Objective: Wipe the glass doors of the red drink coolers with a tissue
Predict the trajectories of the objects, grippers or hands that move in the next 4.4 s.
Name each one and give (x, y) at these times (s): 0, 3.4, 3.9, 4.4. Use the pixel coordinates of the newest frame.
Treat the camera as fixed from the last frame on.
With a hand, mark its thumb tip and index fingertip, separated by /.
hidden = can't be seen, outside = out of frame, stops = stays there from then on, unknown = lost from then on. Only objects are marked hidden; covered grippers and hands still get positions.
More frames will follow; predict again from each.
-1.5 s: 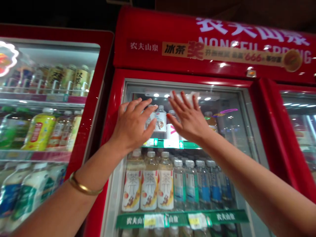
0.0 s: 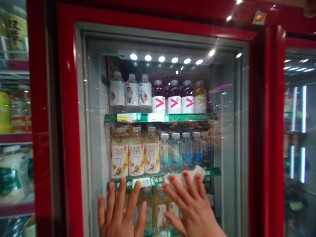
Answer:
white tissue: (188, 176) (137, 199) (143, 216) outside
left hand: (147, 201)/(138, 183) outside/(125, 235) (177, 228)/(149, 213) outside
right hand: (173, 197)/(173, 174) outside/(116, 224) (203, 203)/(196, 180) (195, 228)/(187, 203)

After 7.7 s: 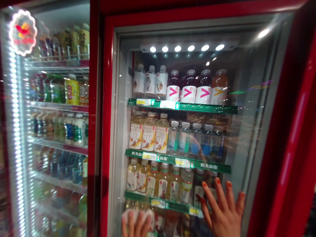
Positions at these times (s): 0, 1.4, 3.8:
white tissue: (138, 219) (203, 205) (224, 200)
left hand: (152, 217)/(151, 210) (204, 219)/(220, 215) (140, 191)/(138, 181)
right hand: (205, 194)/(205, 184) outside/(238, 217) (189, 198)/(204, 190)

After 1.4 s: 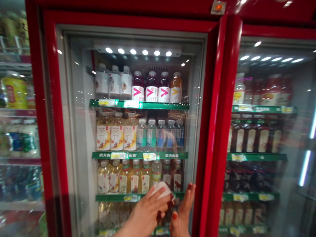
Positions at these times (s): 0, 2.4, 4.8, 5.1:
white tissue: (163, 192) (177, 182) (179, 220) outside
left hand: (163, 202)/(174, 195) (106, 193)/(100, 183) (108, 217)/(104, 209) (108, 220)/(103, 215)
right hand: (173, 213)/(186, 193) (153, 188)/(163, 178) (163, 223)/(174, 219) outside/(140, 236)

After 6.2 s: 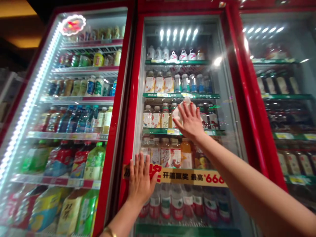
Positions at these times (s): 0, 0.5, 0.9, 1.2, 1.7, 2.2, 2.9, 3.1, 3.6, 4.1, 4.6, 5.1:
white tissue: (183, 112) (157, 137) (228, 169) (216, 213) (245, 223) (209, 210) (152, 210) outside outside outside outside outside
left hand: (154, 172)/(148, 158) (146, 182)/(135, 167) (166, 197)/(172, 182) (167, 198)/(175, 181) (168, 196)/(175, 182) (154, 182)/(160, 169) (154, 178)/(162, 165) (157, 184)/(165, 171) (161, 224)/(168, 208) (162, 224)/(168, 208) (161, 223)/(169, 209) (160, 222)/(167, 207)
right hand: (172, 123)/(176, 108) (151, 153)/(150, 136) (207, 184)/(217, 169) (205, 224)/(208, 202) (228, 232)/(242, 216) (195, 225)/(204, 206) (135, 234)/(142, 202) outside outside unknown

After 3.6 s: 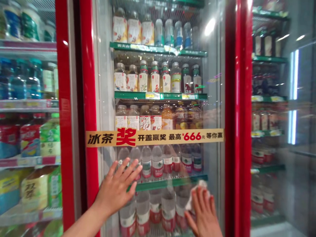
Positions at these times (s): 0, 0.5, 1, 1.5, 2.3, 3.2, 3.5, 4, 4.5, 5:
white tissue: (197, 196) (204, 201) (210, 206) (170, 211) (185, 187) (144, 233) (142, 234) (136, 207) (170, 217) (171, 217)
left hand: (138, 180)/(143, 166) (139, 180)/(143, 166) (138, 180)/(144, 167) (136, 180)/(143, 166) (137, 180)/(143, 166) (137, 181)/(142, 166) (137, 181)/(142, 166) (133, 187)/(139, 173) (138, 227)/(140, 214) (136, 227)/(138, 212)

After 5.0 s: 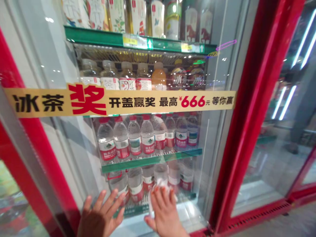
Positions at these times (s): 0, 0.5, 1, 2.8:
white tissue: (162, 192) (159, 211) (150, 212) outside
left hand: (124, 205)/(124, 192) (124, 205)/(124, 194) (122, 205)/(124, 194) outside/(64, 236)
right hand: (157, 207)/(160, 185) (155, 217)/(158, 202) (149, 220)/(146, 204) outside

